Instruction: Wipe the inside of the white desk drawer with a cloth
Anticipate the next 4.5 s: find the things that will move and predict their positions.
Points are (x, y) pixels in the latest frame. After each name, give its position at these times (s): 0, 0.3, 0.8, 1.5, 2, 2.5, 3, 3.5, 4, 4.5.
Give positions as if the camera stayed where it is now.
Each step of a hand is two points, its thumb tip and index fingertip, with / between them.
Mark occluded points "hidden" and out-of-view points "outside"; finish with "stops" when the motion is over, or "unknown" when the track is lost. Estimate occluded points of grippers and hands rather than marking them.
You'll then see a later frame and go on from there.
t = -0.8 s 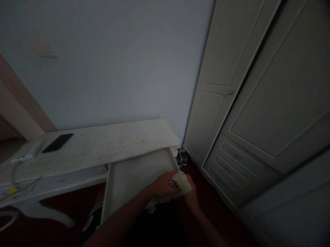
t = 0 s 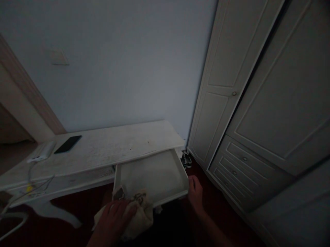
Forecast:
cream patterned cloth: (133, 212) (133, 201) (140, 194) (163, 184) (135, 194) (183, 178) (174, 191) (142, 199) (130, 209) (130, 194)
white desk drawer: (152, 180) (151, 174) (149, 173) (148, 174) (149, 173) (148, 175) (145, 177) (148, 174) stops
left hand: (120, 215)/(134, 206) (118, 206)/(134, 195) (130, 199)/(143, 192) (158, 196)/(161, 174) (126, 204)/(135, 186) (182, 185)/(185, 176) (181, 203)/(184, 197) (140, 213)/(150, 203) (137, 215)/(147, 208) (133, 199)/(142, 189)
right hand: (189, 177)/(187, 181) (188, 167)/(185, 171) (185, 166)/(184, 166) (186, 166)/(182, 169) (187, 165)/(181, 168) unknown

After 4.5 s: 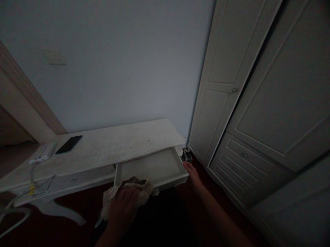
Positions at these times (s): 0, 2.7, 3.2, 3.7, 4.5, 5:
cream patterned cloth: (131, 192) (181, 183) (178, 188) (176, 191) (120, 217) (155, 202)
left hand: (135, 197)/(143, 187) (182, 190)/(182, 170) unknown

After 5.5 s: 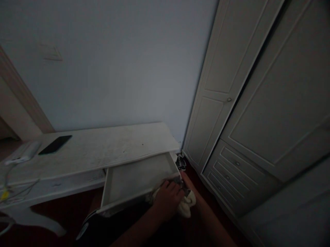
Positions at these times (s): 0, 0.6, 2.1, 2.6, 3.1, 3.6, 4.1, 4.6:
cream patterned cloth: (180, 198) (168, 170) (183, 182) (184, 191) (179, 180) (173, 170) (169, 163) (150, 166)
left hand: (181, 197)/(181, 193) (167, 177)/(163, 165) (150, 196)/(149, 196) (150, 197)/(149, 196) (150, 197)/(149, 196) (150, 197)/(149, 195) (136, 201)/(136, 198) (125, 205)/(123, 203)
right hand: (180, 169)/(177, 169) (170, 178)/(170, 162) (176, 166)/(173, 168) (180, 175)/(177, 179) unknown

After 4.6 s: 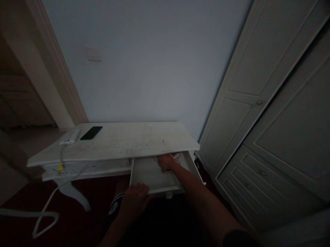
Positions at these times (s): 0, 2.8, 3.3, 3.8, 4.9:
cream patterned cloth: (169, 163) hidden hidden (146, 172) hidden
left hand: (149, 194)/(147, 193) (148, 193)/(146, 188) stops

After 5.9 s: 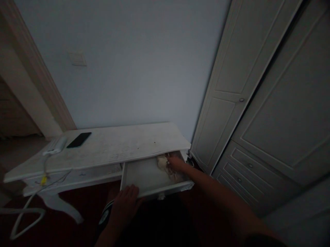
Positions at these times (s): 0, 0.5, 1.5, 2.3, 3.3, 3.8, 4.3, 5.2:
cream patterned cloth: (169, 166) (154, 165) (141, 174) (168, 169) (168, 171) (145, 172) stops
right hand: (168, 168)/(165, 161) (144, 163)/(143, 158) (130, 181)/(134, 160) (162, 159)/(166, 154) (163, 176)/(159, 164) (138, 171)/(136, 161) unknown

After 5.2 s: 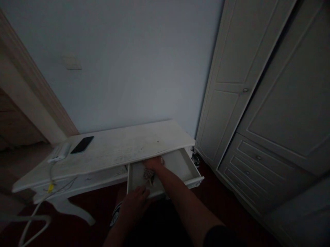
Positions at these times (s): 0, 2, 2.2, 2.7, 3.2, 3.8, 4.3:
cream patterned cloth: (152, 171) (151, 192) (153, 193) (178, 186) (156, 197) (181, 181) hidden
left hand: (147, 199)/(149, 195) (152, 203)/(149, 189) (152, 203)/(148, 187) (152, 204)/(151, 187) (149, 202)/(146, 185) (152, 205)/(151, 189) (149, 203)/(150, 187)
right hand: (140, 162)/(141, 154) (131, 194)/(131, 193) (136, 192)/(139, 194) (173, 197)/(168, 191) (160, 212)/(152, 203) (175, 204)/(169, 192) unknown

